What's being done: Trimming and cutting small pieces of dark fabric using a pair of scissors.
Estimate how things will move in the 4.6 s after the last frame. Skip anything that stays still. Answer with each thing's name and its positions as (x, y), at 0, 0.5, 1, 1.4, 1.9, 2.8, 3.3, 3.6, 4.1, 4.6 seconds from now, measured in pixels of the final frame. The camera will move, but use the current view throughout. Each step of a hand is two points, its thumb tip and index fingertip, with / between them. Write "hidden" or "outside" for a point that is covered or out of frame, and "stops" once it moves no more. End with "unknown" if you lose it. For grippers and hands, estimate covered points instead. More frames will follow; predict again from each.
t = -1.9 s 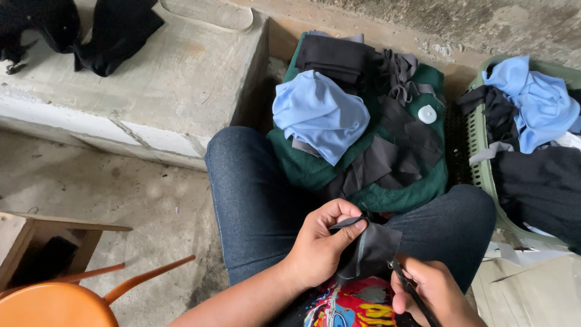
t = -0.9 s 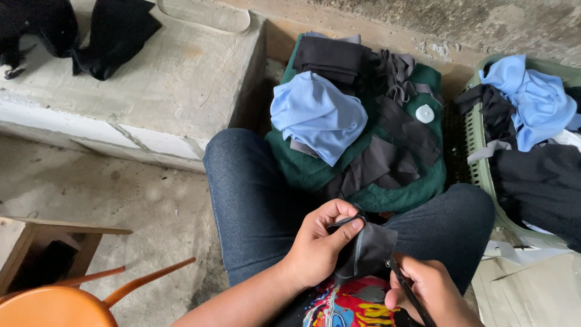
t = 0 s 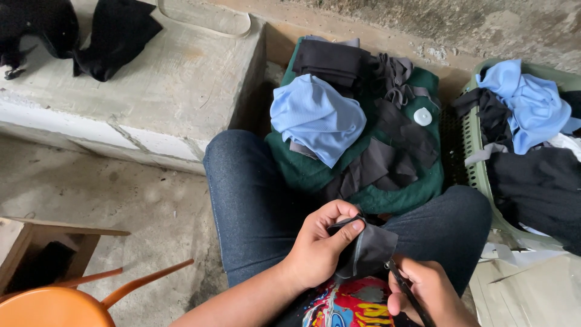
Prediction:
black-handled scissors: (398, 275) (397, 276) (397, 274) (395, 271) (394, 271) (392, 269) (399, 250) (422, 219) (404, 210) (402, 216)
left hand: (361, 222)/(358, 225) (360, 221)/(358, 225) (363, 224)/(358, 220) (360, 220)/(356, 221) (358, 218)/(354, 220) (355, 214)/(354, 217) (357, 215)/(355, 216) (364, 221)/(362, 223) (363, 222)/(368, 222) (367, 231)/(367, 212)
right hand: (384, 287)/(397, 292) (399, 278)/(401, 296) (394, 285)/(401, 294) (402, 286)/(397, 292) (393, 281)/(394, 286) (376, 276)/(391, 282) (411, 275)/(380, 246) (410, 228)/(396, 203) (373, 223)/(378, 201) (377, 237)/(375, 206)

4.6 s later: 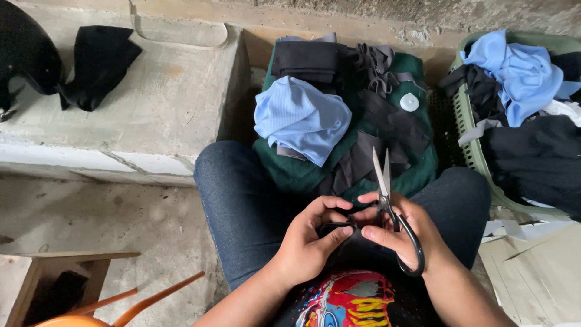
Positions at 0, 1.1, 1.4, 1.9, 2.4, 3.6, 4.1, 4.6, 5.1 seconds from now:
black-handled scissors: (388, 208) (401, 198) (400, 205) (397, 204) (406, 201) (395, 208) (395, 212) (403, 214) (415, 226)
small dark gray fabric piece: (349, 240) (347, 241) (349, 242) (352, 239) (350, 242) (354, 236) (358, 251) (362, 248) (354, 248)
left hand: (351, 228)/(349, 208) (348, 226)/(348, 213) (348, 227)/(348, 213) (349, 229)/(354, 217) (348, 225)/(349, 214) (336, 232)/(364, 239) (365, 245)/(369, 248) (362, 248)/(372, 243) (352, 244)/(361, 236)
right hand: (364, 232)/(361, 201) (378, 210)/(380, 182) (373, 222)/(373, 196) (368, 220)/(369, 194) (380, 220)/(381, 191) (369, 228)/(366, 200) (372, 235)/(367, 206) (376, 230)/(372, 204) (373, 241)/(379, 204)

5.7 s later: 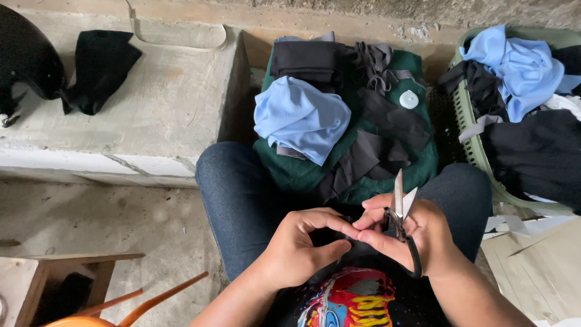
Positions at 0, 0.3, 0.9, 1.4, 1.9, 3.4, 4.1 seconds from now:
black-handled scissors: (400, 226) (405, 218) (404, 217) (401, 210) (440, 236) (408, 246) (401, 220)
small dark gray fabric piece: (351, 248) (351, 247) (353, 247) (358, 255) (347, 255) (352, 265) (348, 240)
left hand: (349, 244)/(360, 236) (348, 239)/(347, 231) (366, 235)/(365, 229) (360, 243)/(366, 232) (351, 242)/(355, 220) (358, 251)/(365, 228) (344, 224)/(343, 196)
right hand: (361, 236)/(366, 208) (365, 229)/(370, 206) (366, 226)/(372, 203) (367, 217)/(375, 202) (423, 273)/(414, 216) (400, 285)/(414, 256) (368, 241)/(374, 211)

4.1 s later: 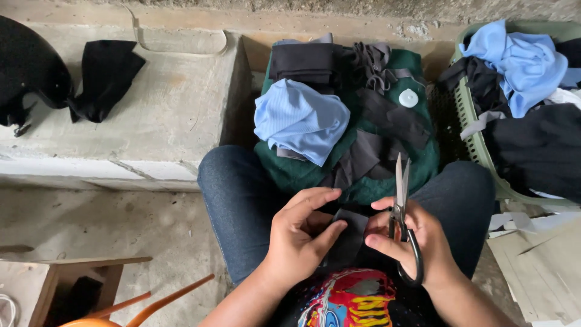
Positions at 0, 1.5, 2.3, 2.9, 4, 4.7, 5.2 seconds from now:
black-handled scissors: (401, 218) (402, 210) (409, 207) (403, 200) (413, 202) (421, 203) (415, 197)
small dark gray fabric piece: (346, 238) (346, 228) (355, 223) (351, 203) (346, 238) (346, 226) (344, 225)
left hand: (343, 222)/(340, 195) (339, 219)/(335, 223) (342, 233)/(354, 219) (312, 200)/(313, 195) (326, 228)/(344, 231) (326, 214)/(333, 220) (326, 210)/(329, 221)
right hand: (369, 239)/(374, 209) (368, 237)/(371, 195) (373, 220)/(380, 190) (370, 206)/(380, 179) (378, 229)/(382, 193) (379, 219)/(390, 186) (378, 215)/(386, 182)

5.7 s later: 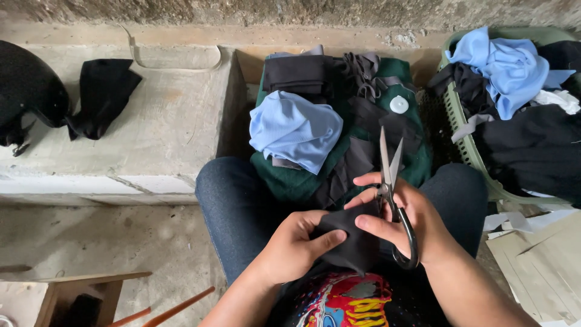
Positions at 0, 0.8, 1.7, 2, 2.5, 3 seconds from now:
black-handled scissors: (389, 196) (388, 214) (428, 195) (400, 207) (406, 216) (402, 215)
small dark gray fabric piece: (350, 237) (335, 227) (324, 226) (329, 228) (335, 230) (333, 228)
left hand: (344, 234)/(347, 237) (327, 222)/(332, 230) (312, 218)/(316, 224) (320, 222)/(328, 226) (317, 221)/(329, 225) (315, 217)/(323, 232)
right hand: (359, 219)/(357, 184) (360, 233)/(362, 199) (390, 194)/(402, 177) (363, 227)/(370, 194) (366, 222)/(379, 198) (366, 223)/(375, 199)

